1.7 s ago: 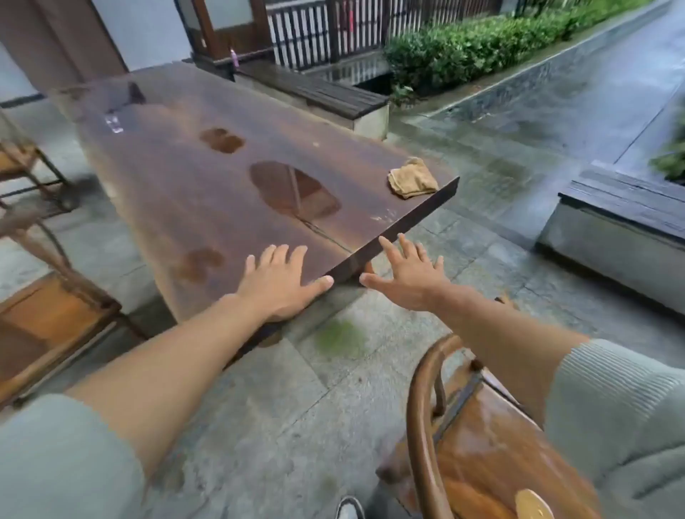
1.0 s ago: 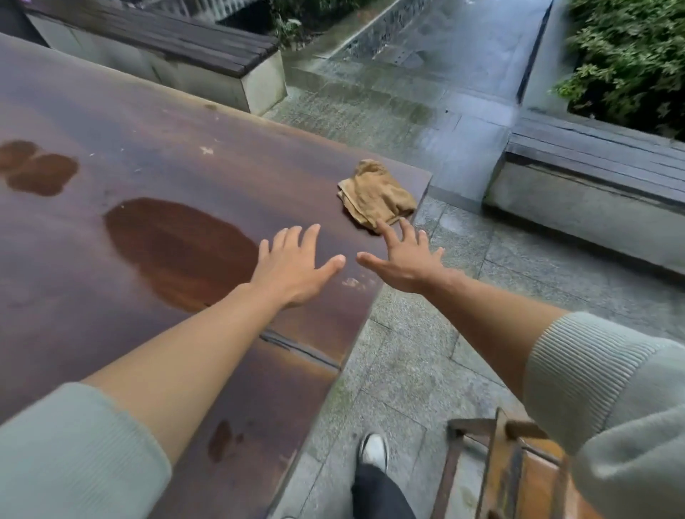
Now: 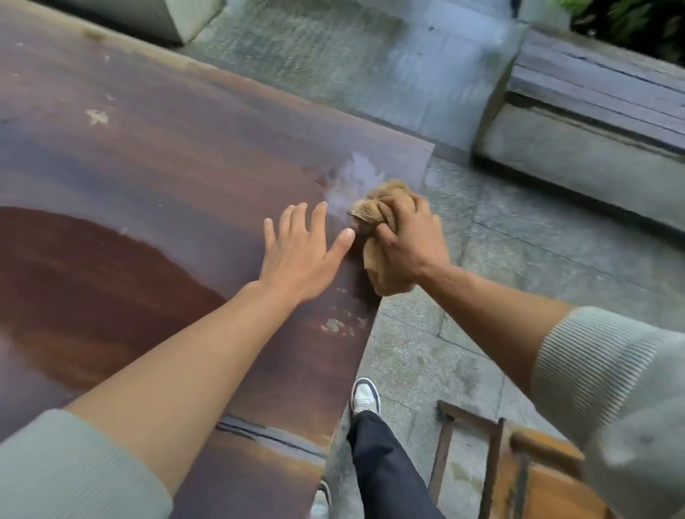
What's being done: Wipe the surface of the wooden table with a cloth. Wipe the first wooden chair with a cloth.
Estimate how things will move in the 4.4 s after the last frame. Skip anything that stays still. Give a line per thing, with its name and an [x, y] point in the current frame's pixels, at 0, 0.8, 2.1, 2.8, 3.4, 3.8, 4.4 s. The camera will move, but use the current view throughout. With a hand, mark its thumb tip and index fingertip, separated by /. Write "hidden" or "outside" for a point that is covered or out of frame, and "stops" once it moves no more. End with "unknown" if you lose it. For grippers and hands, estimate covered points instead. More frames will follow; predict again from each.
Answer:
tan cleaning cloth: [387, 233] outside [591, 419] outside outside outside outside
left hand: [345, 229]/[319, 203] outside [596, 378]/[581, 405] outside unknown
right hand: [379, 226]/[379, 203] outside [616, 415]/[631, 415] outside unknown

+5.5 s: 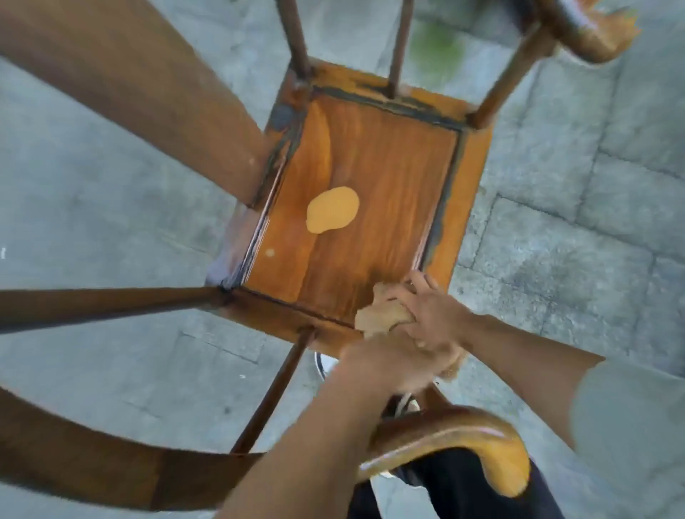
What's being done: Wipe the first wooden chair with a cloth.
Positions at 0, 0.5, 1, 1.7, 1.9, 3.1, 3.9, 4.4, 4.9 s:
tan cleaning cloth: [396, 321] [435, 190] [435, 158] [325, 112] [341, 132] [310, 266] [391, 315] [425, 300] [292, 254]
left hand: [451, 351]/[410, 358] [418, 282]/[356, 278] [410, 260]/[370, 284] [407, 269]/[361, 285] [410, 270]/[362, 282] [426, 317]/[412, 330] [456, 331]/[436, 337] [446, 365]/[452, 364] [402, 310]/[377, 323]
right hand: [395, 327]/[385, 294] [438, 195]/[427, 167] [434, 165]/[411, 144] [311, 118]/[298, 94] [335, 142]/[310, 132] [317, 265]/[312, 288] [414, 323]/[413, 342] [457, 301]/[459, 317] [295, 254]/[295, 280]

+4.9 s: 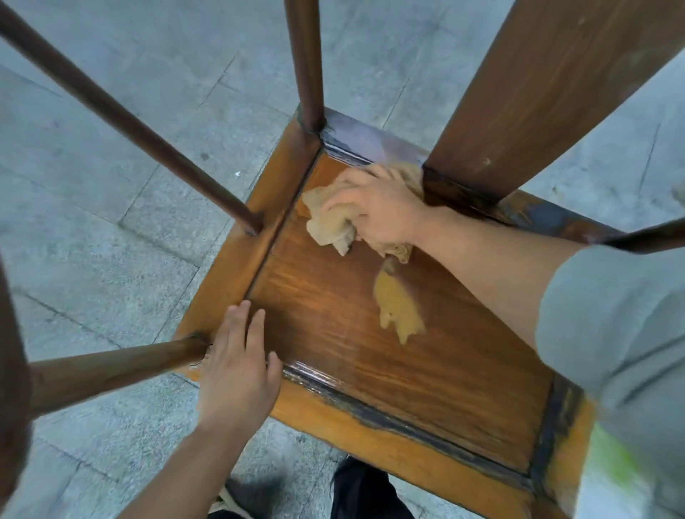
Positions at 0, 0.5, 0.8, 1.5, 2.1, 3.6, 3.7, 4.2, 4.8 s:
tan cleaning cloth: [359, 211] [371, 353] [420, 331] [437, 464] [483, 487] [519, 357] [506, 301] [480, 274] [298, 321]
left hand: [267, 352]/[255, 315] [268, 368]/[257, 329] [251, 416]/[250, 367] [250, 398]/[254, 362] [284, 385]/[280, 341] [381, 310]/[373, 264] [379, 297]/[372, 253] [380, 298]/[374, 253] [259, 402]/[261, 359]
right hand: [358, 215]/[324, 212] [363, 378]/[330, 355] [401, 327]/[406, 287] [423, 469]/[415, 427] [470, 482]/[473, 445] [520, 327]/[550, 317] [500, 271]/[528, 262] [460, 265]/[476, 241] [273, 332]/[267, 302]

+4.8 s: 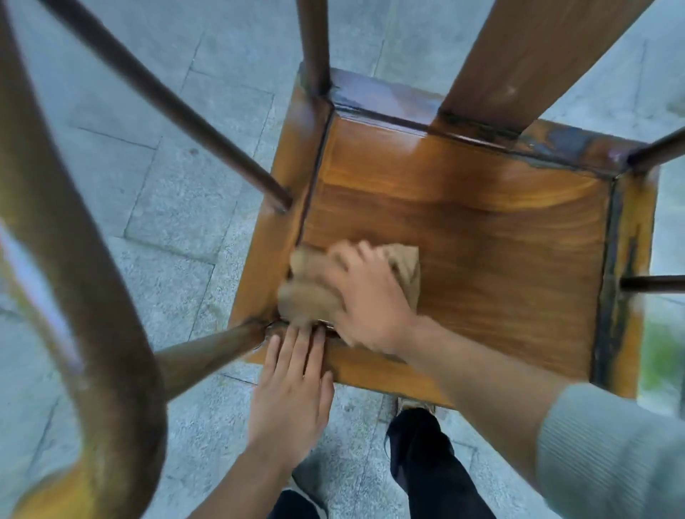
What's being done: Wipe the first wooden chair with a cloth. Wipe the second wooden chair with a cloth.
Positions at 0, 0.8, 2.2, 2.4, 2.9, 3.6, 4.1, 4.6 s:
tan cleaning cloth: [348, 289] [458, 363] hidden hidden hidden hidden outside outside
left hand: [326, 373]/[316, 334] [336, 351]/[334, 317] unknown
right hand: [326, 304]/[312, 277] [440, 354]/[466, 339] unknown

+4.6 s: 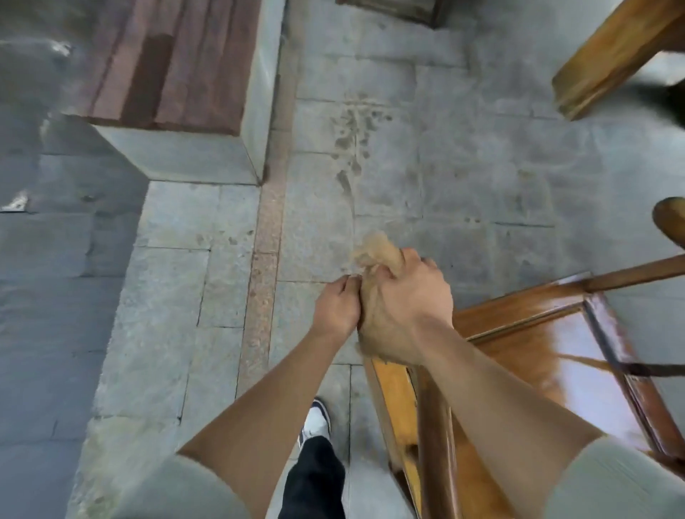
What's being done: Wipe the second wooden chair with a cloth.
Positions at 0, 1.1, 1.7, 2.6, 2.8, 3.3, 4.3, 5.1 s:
tan cleaning cloth: [387, 300] outside outside outside outside [636, 213] [443, 358] [491, 444]
left hand: [351, 279]/[365, 297] outside outside outside outside outside [524, 323]/[536, 359] [528, 335]/[535, 359]
right hand: [384, 266]/[395, 266] outside outside outside outside [621, 204]/[603, 194] [441, 383]/[429, 397] [507, 461]/[507, 490]

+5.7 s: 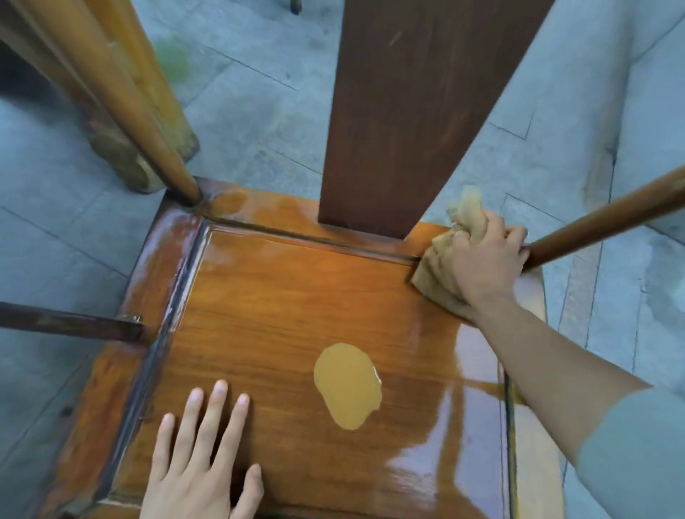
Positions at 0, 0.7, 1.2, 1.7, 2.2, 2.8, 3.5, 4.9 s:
tan cleaning cloth: [458, 257] [396, 365] [308, 365] [300, 253] [215, 270] [212, 495] outside [420, 344]
left hand: [257, 461]/[240, 394] [238, 460]/[230, 403] [163, 458]/[148, 416] [157, 444]/[140, 408] [154, 437]/[141, 403] outside/[144, 503] [200, 452]/[191, 406] [301, 358]/[312, 314]
right hand: [462, 233]/[481, 218] [393, 350]/[382, 316] [292, 349]/[276, 318] [279, 252]/[273, 222] [192, 254]/[187, 229] outside/[156, 488] outside [402, 317]/[426, 297]

